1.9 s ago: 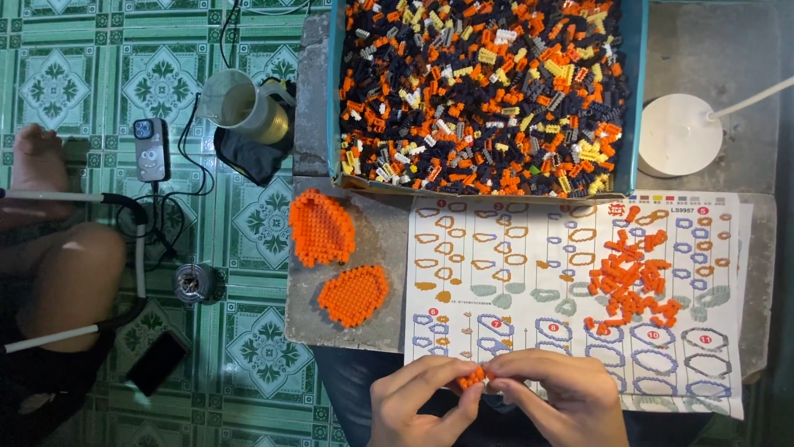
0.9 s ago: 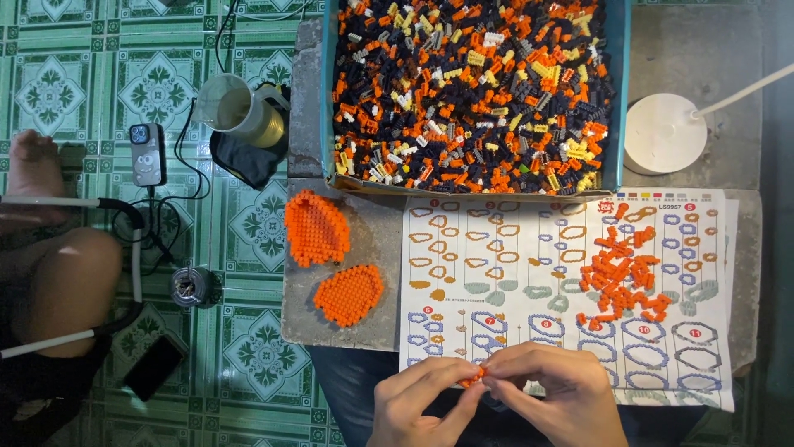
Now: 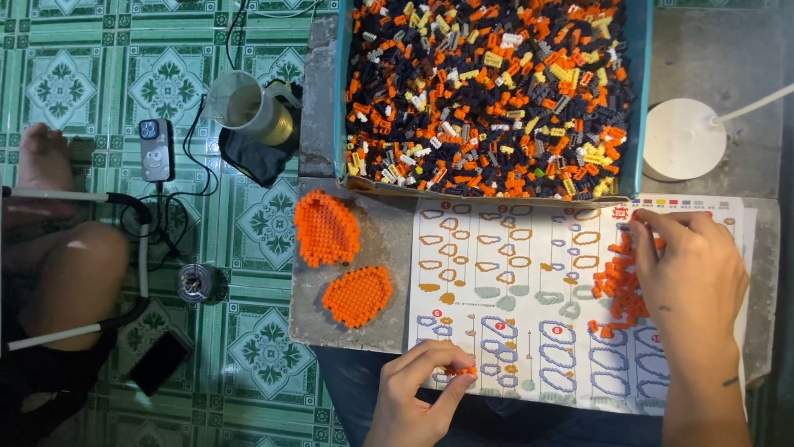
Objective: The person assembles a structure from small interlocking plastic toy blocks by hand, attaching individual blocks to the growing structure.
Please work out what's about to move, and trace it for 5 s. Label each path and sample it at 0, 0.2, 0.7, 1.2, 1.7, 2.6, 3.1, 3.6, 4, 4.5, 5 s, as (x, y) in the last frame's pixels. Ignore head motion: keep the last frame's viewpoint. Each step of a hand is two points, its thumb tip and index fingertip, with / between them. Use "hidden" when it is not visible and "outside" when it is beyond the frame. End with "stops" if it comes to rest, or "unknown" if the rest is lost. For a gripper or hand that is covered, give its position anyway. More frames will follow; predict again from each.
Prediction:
small orange block assembly: (462, 370) (456, 368) (454, 368) (449, 365) (464, 366) (476, 366) (478, 365) (483, 366) (489, 370) (505, 383) (497, 371)
tiny orange block: hidden hidden (630, 219) (600, 280) (535, 345) (482, 356) hidden hidden hidden hidden hidden
left hand: (468, 380)/(466, 372) (462, 380)/(460, 371) (465, 378)/(455, 372) (461, 377)/(452, 369) (464, 379)/(462, 364) (473, 384)/(471, 365) (474, 385)/(473, 363) (478, 386)/(477, 364) (483, 391)/(480, 376) (506, 403)/(502, 374) (495, 390)/(501, 359)
right hand: (644, 228)/(650, 217) (642, 226)/(651, 219) (643, 232)/(646, 223) (624, 302)/(621, 272) (545, 365)/(535, 345) (495, 375)/(487, 355) (494, 377)/(487, 357) (496, 381)/(491, 360) (497, 386)/(492, 366) (518, 399)/(509, 376) (631, 316)/(630, 295)

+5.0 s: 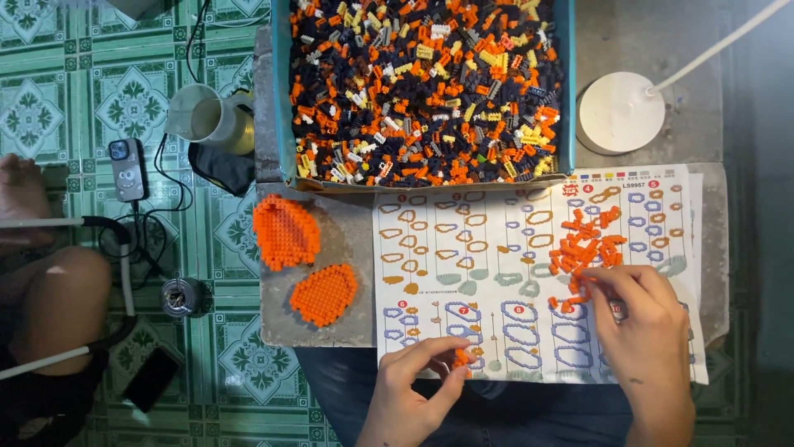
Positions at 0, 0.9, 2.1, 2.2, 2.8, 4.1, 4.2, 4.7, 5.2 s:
small orange block assembly: (462, 358) (451, 355) (423, 363) (423, 364) (427, 362) (441, 376) (442, 376) (440, 375) (430, 348)
left hand: (461, 377)/(466, 346) (452, 369)/(457, 353) (435, 371)/(433, 357) (435, 371)/(435, 357) (439, 382)/(442, 354) (448, 403)/(454, 360) (447, 403)/(453, 358) (448, 403)/(448, 372) (436, 360)/(424, 353)
right hand: (592, 294)/(589, 273) (565, 287)/(566, 260) (554, 299)/(549, 279) (538, 327)/(529, 298) (479, 384)/(473, 369) (479, 403)/(467, 394) (483, 404)/(471, 392) (477, 409)/(475, 397) (441, 388)/(432, 342)

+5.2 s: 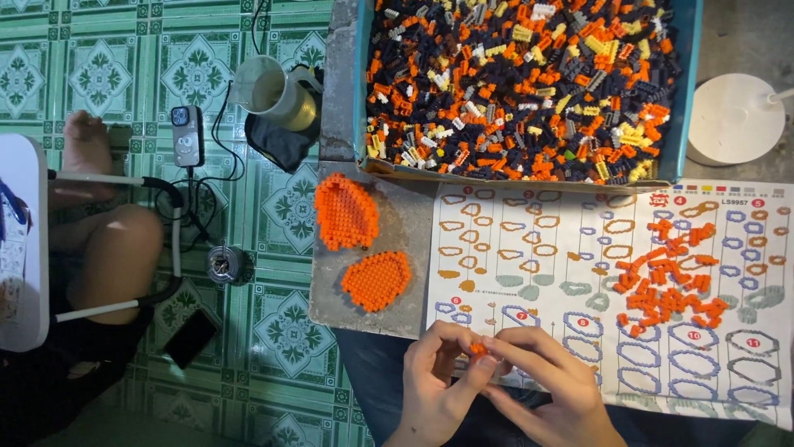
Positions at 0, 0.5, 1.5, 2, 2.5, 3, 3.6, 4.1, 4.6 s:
small orange block assembly: (479, 350) (487, 358) (488, 348) (497, 370) (500, 376) (499, 374) (498, 377) (489, 356) (493, 358)
tiny orange block: hidden hidden (612, 289) (514, 358) (516, 365) (513, 363) hidden hidden hidden
left hand: (487, 364)/(473, 354) (481, 355)/(475, 347) (497, 361)/(495, 350) (515, 380)/(511, 359) (518, 385)/(517, 367) (518, 385)/(517, 365) (518, 390)/(516, 371) (488, 367)/(492, 355) (489, 368)/(491, 359)
right hand: (486, 392)/(482, 344) (498, 390)/(481, 342) (628, 291)/(629, 275) (528, 376)/(522, 358) (528, 380)/(524, 366) (527, 382)/(523, 364) (525, 385)/(522, 373) (498, 386)/(498, 350) (502, 378)/(500, 372)

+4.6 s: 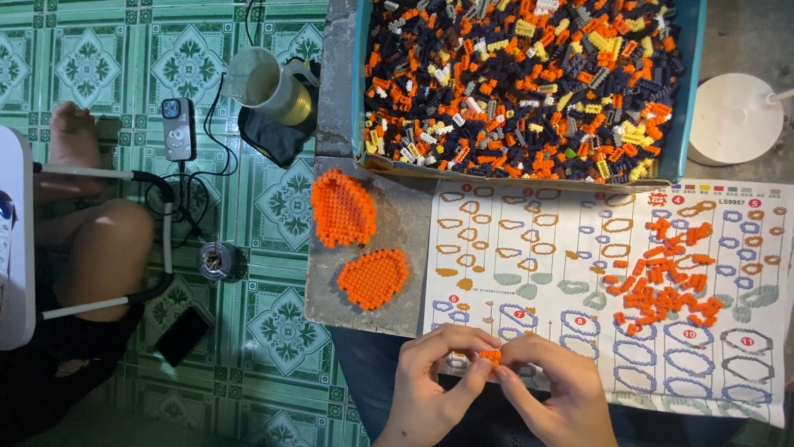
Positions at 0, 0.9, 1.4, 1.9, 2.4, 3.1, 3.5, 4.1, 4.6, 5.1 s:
small orange block assembly: (490, 356) (474, 349) (471, 345) (473, 344) (470, 331) (470, 322) (473, 322) (492, 364) (501, 378) (505, 373)
tiny orange block: hidden hidden hidden (576, 310) (551, 319) (533, 317) (522, 329) (501, 351) hidden hidden
left hand: (487, 367)/(488, 358) (469, 350)/(468, 339) (467, 350)/(465, 330) (470, 353)/(472, 329) (469, 343)/(472, 323) (468, 336)/(471, 314) (472, 337)/(473, 322) (494, 370)/(499, 349) (502, 383)/(506, 357) (507, 382)/(511, 358)
right hand: (499, 376)/(497, 370) (636, 304)/(634, 278) (642, 297)/(646, 283) (585, 331)/(579, 306) (553, 338)/(546, 315) (546, 334)/(537, 316) (542, 335)/(536, 315) (517, 366)/(515, 349) (528, 374)/(523, 361) (533, 380)/(525, 363)

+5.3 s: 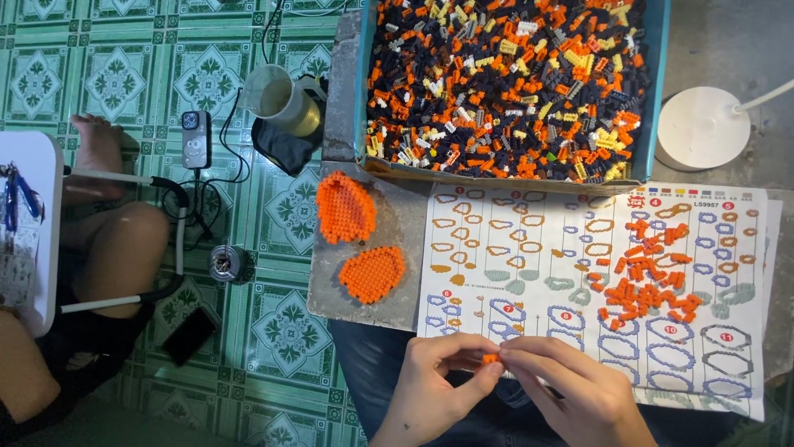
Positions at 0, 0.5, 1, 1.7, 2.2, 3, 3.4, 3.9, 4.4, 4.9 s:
small orange block assembly: (489, 359) (466, 342) (467, 336) (464, 338) (467, 340) (469, 340) (473, 334) (478, 332) (477, 338) (479, 339)
tiny orange block: (594, 277) (594, 277) (593, 278) (540, 322) (535, 322) (522, 325) (522, 322) (499, 315) (487, 328) (486, 328)
left hand: (495, 372)/(497, 354) (477, 348)/(476, 339) (474, 345)/(479, 330) (475, 350)/(478, 333) (474, 350)/(476, 335) (476, 351)/(479, 333) (475, 346)/(478, 329) (475, 344)/(479, 329) (480, 349)/(484, 334) (482, 353)/(484, 335)
right hand: (515, 376)/(511, 360) (625, 308)/(631, 275) (596, 286)/(601, 272) (548, 342)/(550, 328) (548, 346)/(541, 323) (539, 346)/(533, 326) (535, 344)/(530, 328) (513, 337)/(506, 325) (506, 348)/(494, 335) (501, 349)/(493, 337)

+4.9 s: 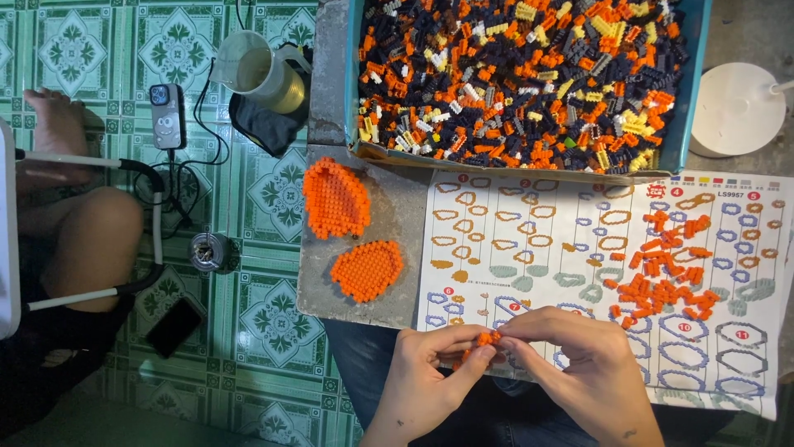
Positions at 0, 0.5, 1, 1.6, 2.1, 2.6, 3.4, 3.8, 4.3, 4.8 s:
small orange block assembly: (484, 340) (485, 341) (482, 341) (478, 342) (471, 334) (472, 331) (482, 336) (487, 303) (502, 281) (508, 281)
left hand: (488, 356)/(490, 335) (488, 356)/(492, 335) (489, 356)/(493, 334) (491, 353)/(491, 335) (467, 331)/(460, 314) (460, 327)/(458, 309) (474, 330)/(471, 331) (482, 302)/(479, 295) (496, 277)/(493, 274) (498, 269)/(494, 268)
right hand: (509, 352)/(500, 339) (512, 355)/(503, 340) (508, 358)/(501, 340) (506, 357)/(501, 341) (490, 363)/(495, 327) (477, 372)/(480, 336) (487, 374)/(492, 344) (534, 339)/(534, 317) (527, 322)/(524, 304) (532, 321)/(531, 307)

